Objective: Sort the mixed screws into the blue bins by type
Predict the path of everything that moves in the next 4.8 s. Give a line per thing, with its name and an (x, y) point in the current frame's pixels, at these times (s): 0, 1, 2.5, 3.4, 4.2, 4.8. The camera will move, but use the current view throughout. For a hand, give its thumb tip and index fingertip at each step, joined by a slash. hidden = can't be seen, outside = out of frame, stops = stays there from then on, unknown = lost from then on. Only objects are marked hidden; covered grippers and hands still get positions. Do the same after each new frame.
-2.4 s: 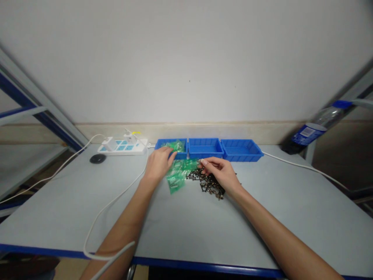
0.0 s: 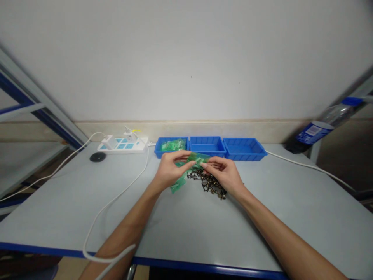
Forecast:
small green plastic bag: (197, 159) (173, 145) hidden hidden hidden hidden
small green plastic bag: hidden (191, 168) (181, 147) (170, 146) (167, 146) hidden
small green plastic bag: hidden (194, 167) (194, 167) (194, 167) (195, 165) (192, 150)
left hand: (193, 159)/(193, 153) (192, 169)/(196, 161) (181, 150)/(182, 145) (166, 154)/(170, 151) (192, 166)/(195, 161) (186, 153)/(189, 151)
right hand: (202, 165)/(202, 165) (207, 158)/(205, 159) (204, 161)/(203, 158) (207, 157)/(205, 157) (210, 155)/(207, 155) (204, 161)/(205, 156)

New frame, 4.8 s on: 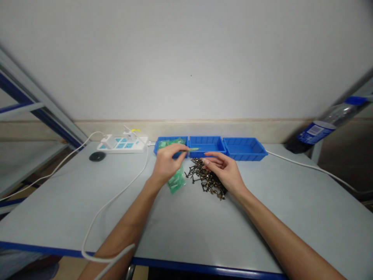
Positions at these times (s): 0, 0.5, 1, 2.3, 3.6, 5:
small green plastic bag: (192, 149) (178, 146) (177, 144) (177, 144) hidden hidden
small green plastic bag: (177, 174) (177, 174) (178, 170) (179, 158) (172, 146) (171, 144)
small green plastic bag: hidden (174, 180) (174, 180) (174, 180) (174, 180) (196, 162)
left hand: (186, 152)/(189, 151) (172, 152)/(175, 148) (182, 173)/(183, 167) (181, 159)/(181, 159) (176, 156)/(179, 145) (191, 160)/(193, 155)
right hand: (204, 161)/(205, 156) (206, 159)/(204, 157) (207, 158)/(205, 157) (206, 159)/(204, 158) (204, 160)/(202, 163) (201, 165)/(202, 160)

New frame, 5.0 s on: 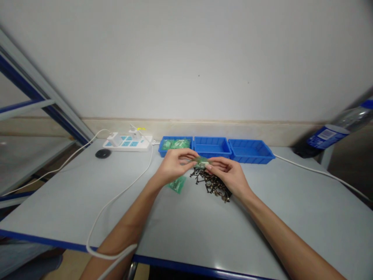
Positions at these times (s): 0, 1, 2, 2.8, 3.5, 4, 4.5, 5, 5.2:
small green plastic bag: (201, 163) (185, 144) (181, 143) hidden hidden hidden hidden hidden hidden
small green plastic bag: (177, 184) (177, 184) (184, 162) (189, 133) (184, 141) stops
long black screw: hidden hidden hidden hidden (189, 174) (194, 170) (218, 164) (225, 149) (224, 149)
left hand: (196, 160)/(198, 156) (179, 157)/(186, 152) (191, 166)/(191, 154) (175, 162)/(176, 164) (190, 177)/(189, 175) (191, 171)/(191, 171) (214, 165)/(210, 164) (194, 169)/(193, 169) (193, 169)/(193, 172)
right hand: (206, 166)/(207, 161) (212, 159)/(210, 159) (208, 163)/(207, 160) (195, 136)/(193, 136) (191, 145)/(189, 142) (223, 158)/(220, 157) (217, 167)/(215, 162) (229, 152)/(227, 147) (232, 152)/(231, 148)

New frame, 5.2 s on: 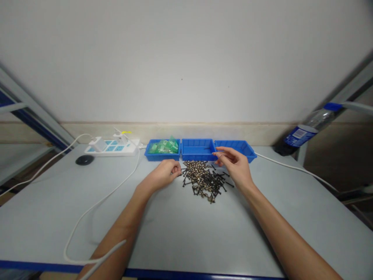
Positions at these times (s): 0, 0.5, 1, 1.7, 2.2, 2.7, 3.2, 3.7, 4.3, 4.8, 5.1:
long black screw: (184, 169) (182, 169) (185, 166) (193, 171) (198, 167) (202, 148) (202, 148) (202, 148) hidden hidden hidden
long black screw: hidden hidden hidden hidden hidden (183, 169) (181, 170) (193, 170) (200, 147) hidden hidden
long black screw: hidden hidden hidden hidden hidden hidden hidden hidden (181, 174) (186, 169) (194, 172)
left hand: (180, 172)/(180, 175) (177, 175)/(178, 176) (184, 167)/(185, 168) (193, 172)/(189, 164) (189, 173)/(187, 166) (179, 174)/(180, 177) (178, 168)/(181, 169) (194, 171)/(191, 167) (176, 173)/(179, 175) (187, 168)/(186, 168) (194, 172)/(191, 169)
right hand: (216, 153)/(215, 149) (212, 156)/(211, 152) (208, 160)/(205, 157) (197, 173)/(194, 169) (199, 166)/(197, 163) (206, 159)/(204, 154) (207, 159)/(204, 157) (196, 173)/(194, 168) (205, 159)/(205, 149) (203, 165)/(201, 159) (198, 171)/(196, 168)

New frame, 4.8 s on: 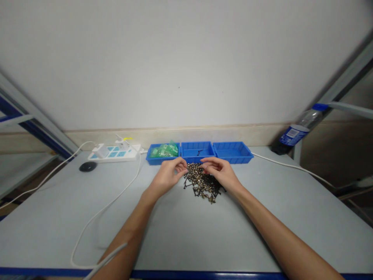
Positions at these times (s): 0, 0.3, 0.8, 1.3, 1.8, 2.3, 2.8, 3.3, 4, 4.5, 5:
long black screw: (186, 171) (194, 174) (200, 151) hidden hidden hidden hidden hidden hidden hidden hidden
long black screw: hidden hidden (186, 177) (184, 175) (193, 173) (199, 166) (199, 153) hidden hidden hidden hidden
long black screw: hidden hidden hidden (183, 181) (184, 182) (186, 182) (187, 183) (193, 175) (200, 151) hidden hidden
long black screw: hidden hidden hidden hidden hidden hidden hidden hidden (186, 176) (185, 178) (195, 172)
left hand: (187, 170)/(187, 170) (194, 174)/(192, 171) (181, 178)/(185, 180) (181, 173)/(187, 171) (192, 172)/(187, 168) (188, 178)/(186, 173) (179, 184)/(182, 186) (190, 176)/(191, 176) (185, 177)/(186, 178) (185, 174)/(186, 176) (194, 172)/(194, 173)
right hand: (202, 167)/(200, 162) (198, 173)/(196, 170) (204, 160)/(203, 151) (204, 162)/(203, 156) (197, 176)/(194, 171) (200, 167)/(198, 162) (207, 160)/(205, 153) (195, 178)/(192, 175) (203, 161)/(202, 152) (204, 162)/(202, 157) (198, 174)/(196, 170)

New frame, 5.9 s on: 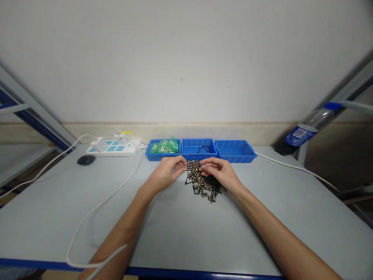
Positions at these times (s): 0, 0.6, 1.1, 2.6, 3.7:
long black screw: (188, 166) (202, 148) hidden hidden hidden
long black screw: hidden hidden (183, 169) (202, 148) hidden
long black screw: hidden hidden hidden (186, 170) (201, 149)
right hand: (201, 167)/(200, 163) (204, 162)/(205, 152) (207, 160)/(206, 150) (207, 160)/(205, 153) (203, 158)/(204, 150)

